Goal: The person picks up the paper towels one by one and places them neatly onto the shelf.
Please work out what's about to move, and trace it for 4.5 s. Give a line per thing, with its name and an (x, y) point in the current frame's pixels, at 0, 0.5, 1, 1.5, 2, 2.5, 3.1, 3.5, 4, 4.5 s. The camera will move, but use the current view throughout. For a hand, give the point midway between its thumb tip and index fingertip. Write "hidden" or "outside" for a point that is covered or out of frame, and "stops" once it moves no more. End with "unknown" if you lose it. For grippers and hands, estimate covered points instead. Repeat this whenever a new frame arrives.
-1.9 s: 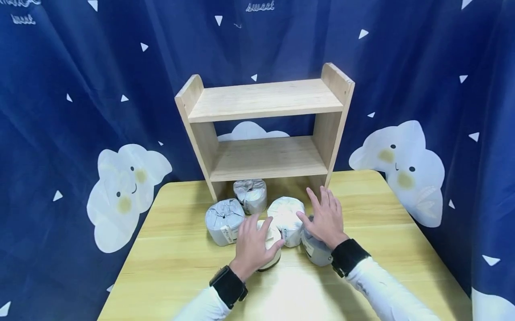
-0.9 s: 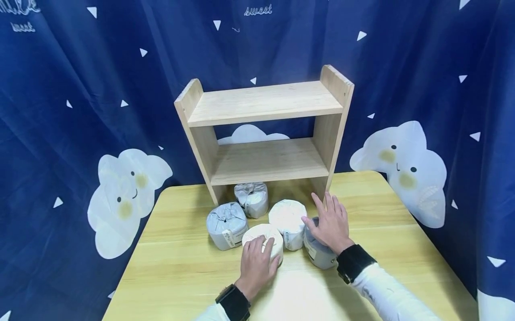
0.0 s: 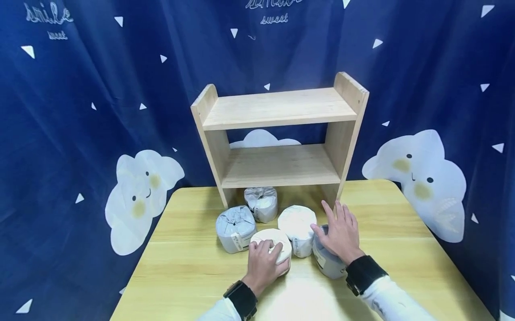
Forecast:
cream wrapped paper roll with brown band: (270, 252) (271, 253) (269, 248) (266, 242) (262, 235) (260, 225) (257, 214) (253, 209) (250, 201) (245, 192)
left hand: (285, 254) (285, 255) (283, 248) (281, 242) (276, 234) (275, 225) (271, 214) (268, 208) (265, 199) (259, 189)

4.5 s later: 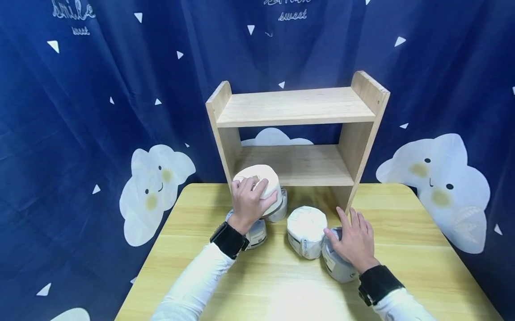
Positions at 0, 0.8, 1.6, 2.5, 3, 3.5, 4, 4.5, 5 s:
cream wrapped paper roll with brown band: (257, 191) (255, 180) (251, 171) (249, 161) (248, 158) stops
left hand: (271, 188) (268, 177) (265, 164) (263, 152) (262, 149) (263, 147) stops

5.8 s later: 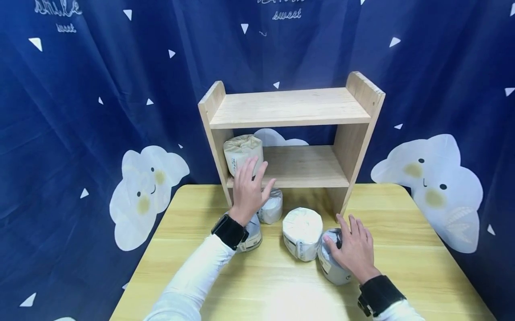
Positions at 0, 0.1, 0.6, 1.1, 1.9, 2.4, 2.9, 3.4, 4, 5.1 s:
blue-gray wrapped paper roll: (243, 230) (243, 230) (243, 230) (243, 230) (243, 230) (240, 228) (239, 230) (242, 231) (248, 226) (261, 215)
left hand: (270, 172) (270, 177) (263, 202) (257, 218) (253, 227) (254, 228) (252, 228) (253, 228) (258, 225) (273, 216)

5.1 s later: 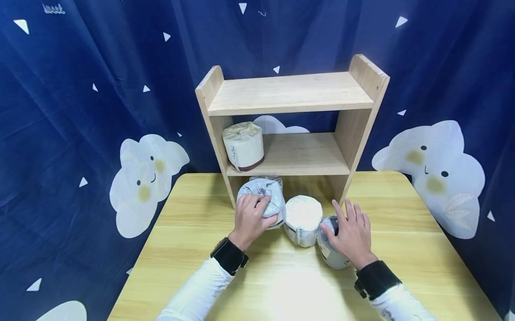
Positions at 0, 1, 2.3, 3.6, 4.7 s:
blue-gray wrapped paper roll: (262, 204) (268, 193) (276, 175) (286, 156) (286, 149)
left hand: (273, 205) (282, 195) (290, 176) (300, 155) (298, 143)
right hand: (329, 215) (332, 204) (335, 197) (341, 197) (336, 193)

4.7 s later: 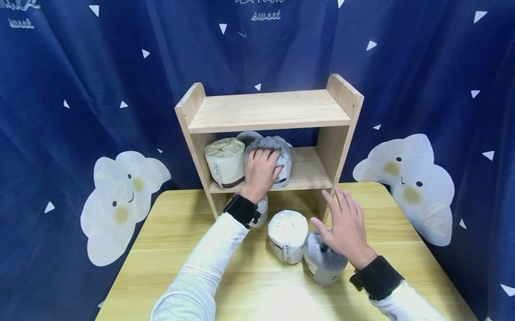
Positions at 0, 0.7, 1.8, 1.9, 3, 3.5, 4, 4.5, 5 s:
left hand: (281, 157) (280, 153) (281, 153) (281, 153) (281, 164) (275, 174) (259, 189) (249, 204) (247, 215)
right hand: (319, 206) (320, 208) (322, 211) (322, 211) (312, 216) (303, 220) (291, 227) (278, 233) (276, 236)

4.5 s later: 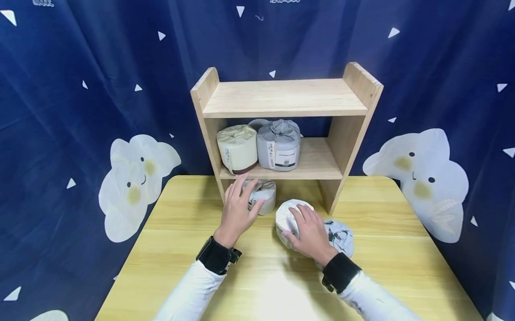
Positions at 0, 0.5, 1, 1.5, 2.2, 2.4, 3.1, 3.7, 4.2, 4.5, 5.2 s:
white wrapped paper roll: (295, 225) (295, 224) (294, 224) (291, 227) (289, 228) (289, 227) (293, 219) (305, 203) (311, 195) (314, 191) (319, 182)
left hand: (260, 192) (258, 202) (250, 212) (244, 220) (244, 218) (244, 217) (250, 210) (259, 207) (262, 206) stops
right hand: (287, 222) (284, 225) (284, 225) (281, 229) (281, 231) (281, 230) (285, 221) (298, 206) (304, 199) (307, 195) (313, 185)

